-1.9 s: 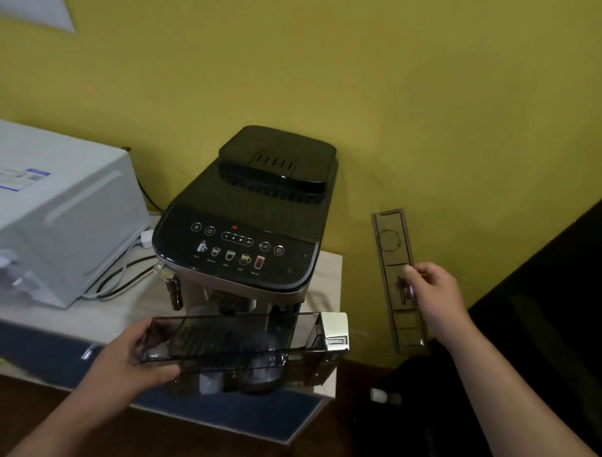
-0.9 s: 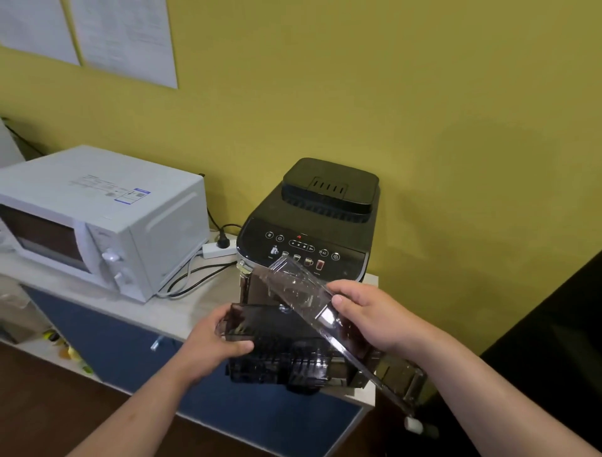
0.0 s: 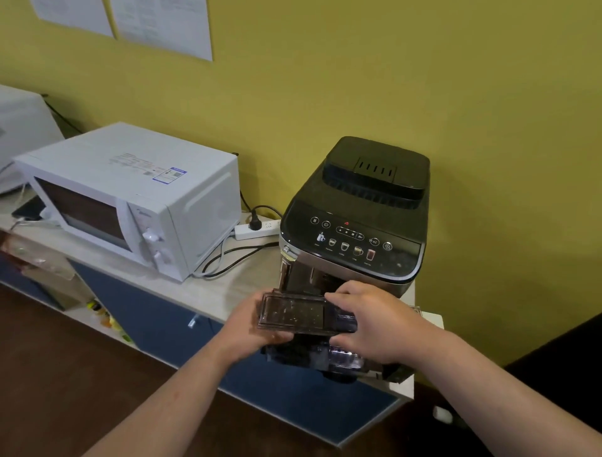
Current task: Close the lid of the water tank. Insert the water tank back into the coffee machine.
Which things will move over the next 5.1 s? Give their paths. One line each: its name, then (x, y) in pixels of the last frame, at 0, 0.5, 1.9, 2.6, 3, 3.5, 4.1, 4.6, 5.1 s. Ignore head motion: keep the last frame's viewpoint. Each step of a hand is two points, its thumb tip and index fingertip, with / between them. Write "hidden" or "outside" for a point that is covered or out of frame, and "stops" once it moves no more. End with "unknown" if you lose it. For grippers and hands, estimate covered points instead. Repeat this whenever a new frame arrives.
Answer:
clear water tank with silver front: (331, 351) (316, 345) (330, 340) (326, 341) (329, 371) (364, 433) (384, 410) (371, 397) (362, 381)
clear plastic tank lid: (325, 316) (312, 313) (330, 312) (325, 313) (337, 342) (388, 395) (409, 371) (395, 363) (384, 350)
left hand: (297, 337)/(290, 300) (284, 335)/(279, 298) (282, 331)/(285, 295) (278, 335)/(282, 301) (287, 348)/(299, 307) (343, 363)/(352, 336) (369, 332)/(380, 330) (365, 323)/(374, 332) (362, 307)/(366, 330)
right hand: (325, 335)/(319, 285) (317, 331)/(308, 299) (386, 350)/(390, 311) (371, 348)/(368, 307) (371, 403)/(388, 355) outside/(441, 454) (403, 449)/(443, 447) (373, 426)/(413, 433) (357, 411)/(388, 413)

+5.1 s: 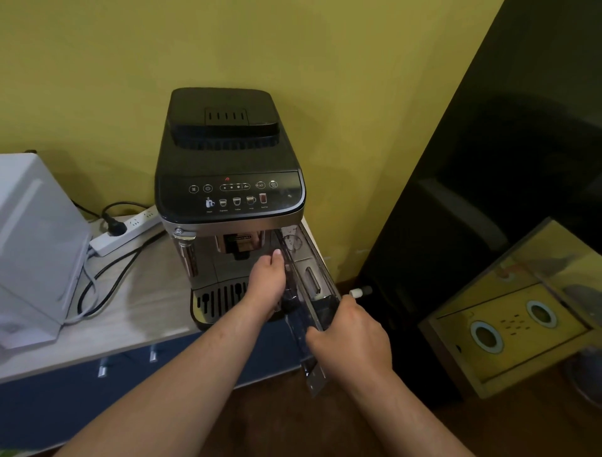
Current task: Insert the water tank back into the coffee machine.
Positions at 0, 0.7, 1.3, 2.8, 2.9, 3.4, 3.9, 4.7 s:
clear water tank with silver front: (304, 302) (293, 291) (291, 282) (296, 286) (297, 286) (293, 268) (292, 261) (291, 252)
clear plastic tank lid: (309, 269) (294, 260) (295, 256) (294, 252) (295, 252) (292, 246) (290, 242) (290, 234)
left hand: (276, 247)/(287, 264) (285, 269)/(291, 278) (280, 254)/(284, 279) (313, 341)/(298, 291) (313, 338)/(297, 290) (302, 312)/(297, 279) (298, 301)/(293, 268) (293, 281)/(283, 272)
right hand: (312, 323)/(332, 309) (275, 319)/(304, 293) (281, 296)/(303, 276) (300, 272)/(298, 256) (306, 273)/(301, 251) (308, 248)/(291, 236) (305, 237)/(289, 229) (312, 236)/(294, 238)

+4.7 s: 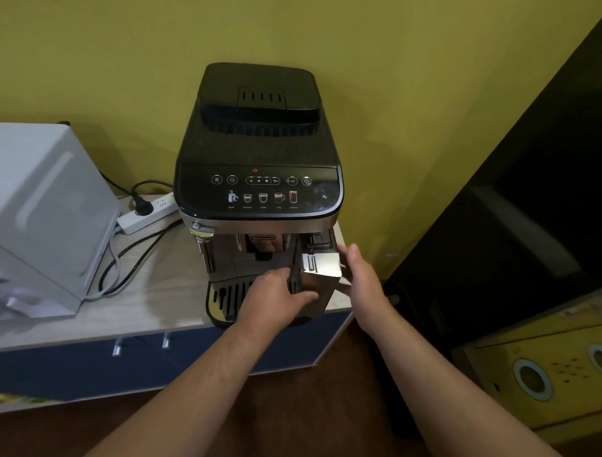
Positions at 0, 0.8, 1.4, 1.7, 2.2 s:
clear water tank with silver front: (319, 259) (317, 259) (311, 251) (305, 257) (304, 257)
left hand: (317, 292)/(306, 279) (229, 202)/(172, 157) stops
right hand: (345, 245)/(324, 244) (299, 285)/(313, 251) (298, 253)/(310, 231) (299, 247)/(308, 226) (297, 246)/(309, 225)

